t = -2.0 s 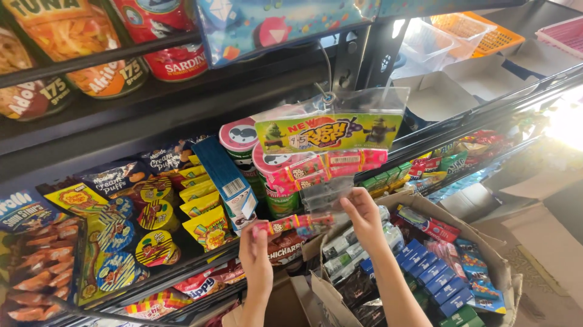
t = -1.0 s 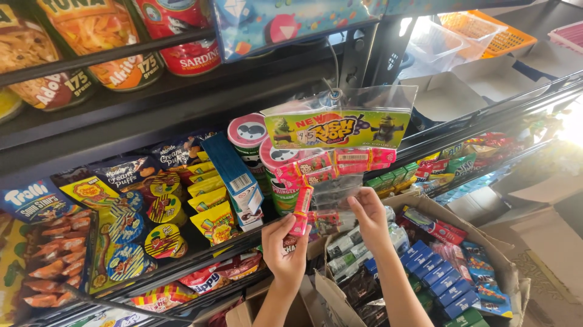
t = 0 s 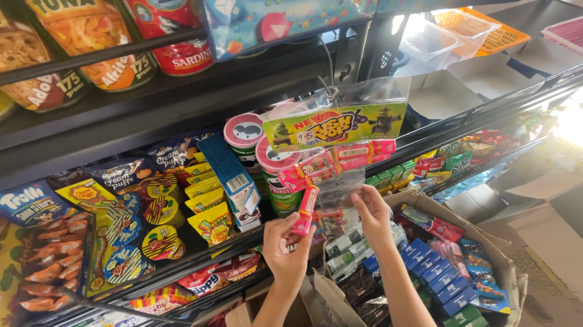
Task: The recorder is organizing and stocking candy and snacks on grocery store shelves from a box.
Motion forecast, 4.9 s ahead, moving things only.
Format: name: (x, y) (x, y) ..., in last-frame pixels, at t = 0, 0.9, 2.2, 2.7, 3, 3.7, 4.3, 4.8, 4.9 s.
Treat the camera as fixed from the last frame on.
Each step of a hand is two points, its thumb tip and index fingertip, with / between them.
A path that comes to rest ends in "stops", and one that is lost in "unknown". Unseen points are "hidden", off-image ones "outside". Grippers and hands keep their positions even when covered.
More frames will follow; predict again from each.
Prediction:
Push Pop hanging display strip: (333, 162) (339, 161) (336, 160) (331, 158) (330, 161) (325, 163) (319, 165) (329, 160) (332, 158)
pink Push Pop candy: (305, 211) (303, 195) (321, 186) (313, 192) stops
pink Push Pop candy: (326, 216) (326, 216) (326, 216) (323, 217) (318, 222) (293, 228) (291, 234) (299, 230) (299, 230)
left hand: (312, 229)/(296, 216) (293, 204)/(291, 201) (316, 197)/(306, 184) (318, 219)/(313, 205) (311, 230)/(308, 219) (275, 232)/(279, 228) (274, 239)/(280, 233) (285, 230)/(284, 230) (290, 232)/(285, 228)
right hand: (354, 197)/(352, 187) (358, 197)/(351, 190) (346, 189)/(354, 169) (346, 200)/(343, 196) (344, 202)/(342, 202) (331, 205)/(330, 205) (330, 207)/(330, 206) (340, 200)/(339, 202) (341, 199)/(340, 201)

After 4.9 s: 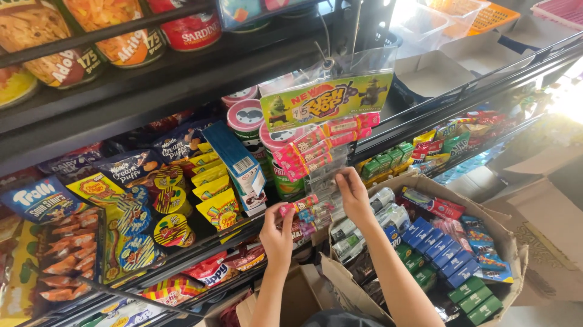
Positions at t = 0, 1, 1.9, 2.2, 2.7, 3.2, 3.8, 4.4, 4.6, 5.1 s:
pink Push Pop candy: (299, 205) (343, 206) (384, 151) (378, 157) (357, 161) (356, 157) (354, 145) stops
blue Push Pop candy: (320, 196) (320, 196) (320, 196) (320, 196) (320, 196) (320, 196) (320, 196) (313, 201) (298, 209) (283, 192)
left hand: (290, 210)/(286, 207) (354, 214)/(333, 200) (313, 174)/(319, 171) (308, 176)/(319, 174) (307, 181)/(322, 183) (307, 183)/(313, 178) (315, 211)/(311, 200) (307, 229)/(303, 220) (294, 232)/(292, 224) (275, 229)/(270, 223)
right hand: (338, 177)/(337, 179) (339, 211)/(342, 192) (383, 162)/(393, 145) (381, 167)/(386, 147) (361, 171)/(375, 142) (355, 170)/(373, 141) (345, 186)/(345, 183) (350, 185)/(350, 181) (342, 188)/(343, 185) (348, 186)/(349, 182)

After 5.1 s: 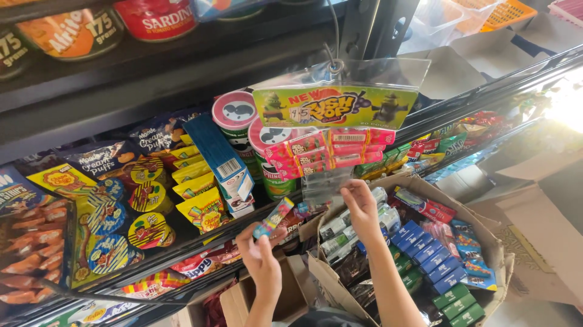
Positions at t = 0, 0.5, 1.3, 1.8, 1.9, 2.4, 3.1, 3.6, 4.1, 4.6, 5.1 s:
blue Push Pop candy: (272, 219) (290, 203) (284, 191) (284, 198) (285, 198) (284, 197) (284, 203) (285, 202) (300, 196) (307, 194) (326, 186)
left hand: (262, 236)/(257, 228) (295, 224)/(278, 215) (271, 205)/(268, 196) (271, 211)/(266, 200) (273, 211)/(265, 200) (267, 212)/(260, 200) (261, 213)/(265, 205) (265, 212)/(264, 203) (282, 205)/(277, 198) (286, 206)/(282, 200) (299, 199)/(296, 194)
right hand: (343, 192)/(344, 187) (340, 192)/(341, 188) (337, 194)/(365, 167) (335, 192)/(358, 159) (337, 190)/(360, 159) (337, 189)/(332, 180) (336, 187)/(330, 184) (337, 189)/(331, 187) (339, 186)/(336, 185) (355, 182)/(355, 169) (350, 183)/(349, 170)

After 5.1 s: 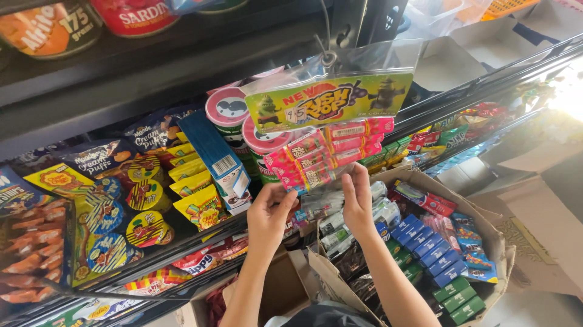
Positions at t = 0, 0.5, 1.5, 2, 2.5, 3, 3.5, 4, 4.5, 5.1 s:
Push Pop hanging display strip: (330, 144) (322, 142) (327, 141) (328, 140) (320, 137) (324, 138) (326, 144) (320, 149) (316, 151) (320, 154)
blue Push Pop candy: (313, 181) (302, 192) stops
blue Push Pop candy: (314, 211) (305, 208) (293, 220) (267, 228) (336, 230) (382, 182) (378, 171) (369, 176) (368, 180) (353, 182)
left hand: (293, 194)/(291, 189) (297, 213)/(287, 198) (284, 221)/(283, 218) (257, 238)/(250, 234) (340, 235)/(322, 224) (308, 187)/(288, 169) (320, 198)/(317, 183) (311, 196)/(326, 194) (304, 193)/(318, 192) (313, 197)/(322, 191)
right hand: (345, 177)/(345, 164) (334, 180)/(331, 175) (334, 190)/(332, 188) (335, 188)/(334, 183) (336, 234)/(331, 218) (392, 189)/(396, 171) (391, 176)/(387, 155) (380, 180)/(381, 156) (373, 188)/(386, 160) (360, 189)/(370, 164)

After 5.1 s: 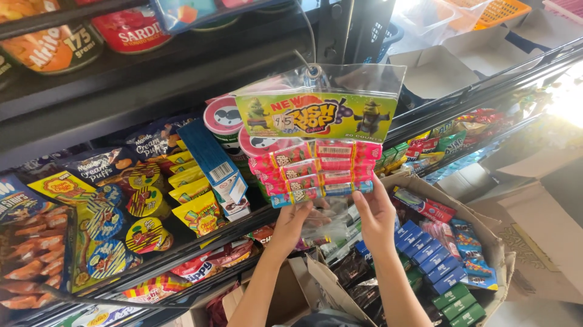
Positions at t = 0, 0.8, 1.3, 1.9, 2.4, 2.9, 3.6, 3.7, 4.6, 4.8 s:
Push Pop hanging display strip: (317, 161) (317, 154) (320, 149) stops
purple Push Pop candy: hidden hidden (308, 246) (276, 254) (272, 220) (287, 218) (299, 214) (306, 211) (299, 198) (299, 198)
purple Push Pop candy: hidden hidden hidden (293, 290) (293, 290) (293, 290) (293, 290) (293, 290) (307, 264) (308, 261)
left hand: (310, 202)/(319, 197) (305, 212)/(310, 204) (307, 257)/(303, 239) (261, 253)/(269, 247) (265, 226)/(262, 215) (293, 228)/(279, 216) (292, 224)/(285, 211) (295, 224)/(289, 214) (321, 247)/(316, 230) (318, 256)/(313, 239)
right hand: (356, 195)/(365, 170) (335, 215)/(345, 181) (337, 214)/(334, 213) (339, 209)/(336, 210) (337, 211)/(334, 211) (340, 213)/(336, 212) (337, 199)/(345, 182) (332, 203)/(338, 184) (329, 217)/(327, 206) (330, 235)/(328, 223)

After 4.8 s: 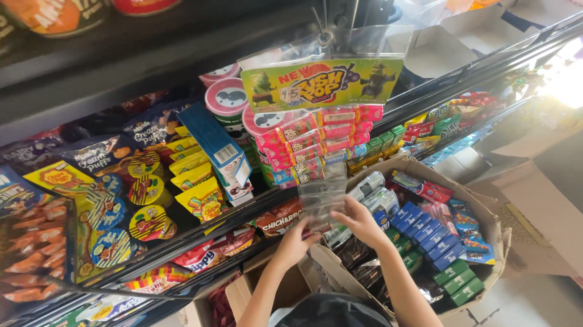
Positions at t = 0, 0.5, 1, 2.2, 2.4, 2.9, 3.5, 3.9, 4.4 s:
purple Push Pop candy: (316, 232) (309, 235) (311, 233) (370, 187) (387, 171) (393, 165) (395, 149) (399, 150) (393, 154)
left hand: (320, 236)/(315, 220) (300, 242)/(305, 235) (298, 238)/(293, 246) (328, 207)/(304, 193) (320, 197)/(292, 182) (308, 186)/(310, 186) stops
right hand: (333, 214)/(330, 203) (332, 214)/(329, 211) (337, 206)/(334, 201) (361, 204)/(364, 189) (379, 184)/(376, 170) (380, 171)/(373, 161) (372, 169)/(369, 156) (372, 172)/(372, 155) (379, 167)/(375, 154)

